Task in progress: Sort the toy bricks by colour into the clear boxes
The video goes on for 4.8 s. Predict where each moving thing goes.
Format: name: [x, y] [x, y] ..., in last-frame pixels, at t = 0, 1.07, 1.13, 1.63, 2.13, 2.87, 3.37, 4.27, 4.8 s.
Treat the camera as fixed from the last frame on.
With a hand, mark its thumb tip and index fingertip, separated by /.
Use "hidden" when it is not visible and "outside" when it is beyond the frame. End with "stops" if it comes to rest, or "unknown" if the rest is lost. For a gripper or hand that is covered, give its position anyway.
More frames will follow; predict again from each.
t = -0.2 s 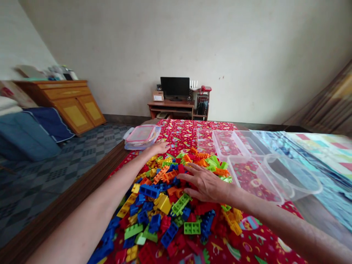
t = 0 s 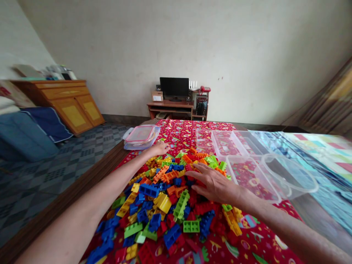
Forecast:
pile of colourful toy bricks: [173, 199] [180, 189] [180, 188] [176, 194] [177, 193] [176, 195] [176, 193] [179, 192] [180, 187]
left hand: [173, 149]/[170, 152] [160, 225]/[160, 197] [165, 214]/[168, 188] [172, 135]/[173, 136] [175, 145]/[175, 149] [159, 158]/[165, 154] [163, 146]/[165, 149] [136, 225]/[134, 185] [166, 191]/[165, 162]
right hand: [194, 186]/[186, 174] [174, 226]/[170, 215] [177, 220]/[174, 210] [188, 199]/[184, 187] [187, 200]/[183, 190] [185, 201]/[183, 183] [186, 202]/[184, 184] outside/[160, 232] [174, 200]/[169, 181]

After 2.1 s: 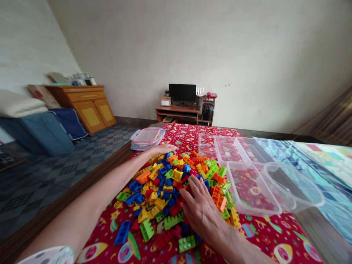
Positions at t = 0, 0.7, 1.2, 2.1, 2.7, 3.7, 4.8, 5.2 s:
handful of green bricks: hidden hidden hidden hidden hidden [198, 194] [191, 185] hidden
left hand: [177, 148]/[177, 152] [161, 159]/[167, 156] [165, 149]/[168, 152] [135, 221]/[136, 183] [165, 192]/[166, 164] [172, 194]/[183, 190] [183, 175]/[188, 170] [182, 176]/[189, 170]
right hand: [184, 201]/[181, 192] [182, 203]/[182, 185] [183, 203]/[183, 186] outside/[155, 230] [171, 201]/[168, 182] [201, 182]/[194, 180] [197, 188]/[198, 190] [193, 190]/[194, 193]

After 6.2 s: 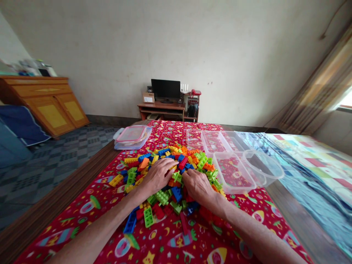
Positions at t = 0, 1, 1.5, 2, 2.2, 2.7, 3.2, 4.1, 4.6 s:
handful of green bricks: hidden [198, 159] [207, 154] [227, 149] [234, 147] stops
pair of yellow bricks: hidden hidden hidden hidden hidden hidden hidden [180, 166] [212, 138]
left hand: [174, 168]/[179, 163] [173, 169]/[178, 163] [173, 168]/[178, 163] [173, 169]/[178, 163] [173, 168]/[178, 164] [173, 168]/[177, 162] [168, 165]/[173, 160] [175, 167]/[176, 156] [167, 160]/[172, 157]
right hand: [186, 179]/[184, 182] [206, 160]/[202, 161] [210, 156]/[206, 155] unknown

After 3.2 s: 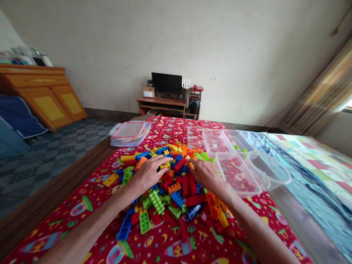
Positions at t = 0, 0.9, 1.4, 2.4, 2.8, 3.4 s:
pair of yellow bricks: hidden [180, 168] [215, 138] [215, 149] stops
left hand: [168, 166]/[173, 160] [175, 169]/[177, 156] [166, 161]/[172, 158] [160, 171]/[162, 169] [154, 168]/[158, 161] [153, 176]/[157, 173]
right hand: [192, 168]/[188, 163] [179, 172]/[178, 167] [213, 140]/[214, 139] [191, 167]/[187, 170] [188, 169]/[189, 171] [188, 170]/[186, 175]

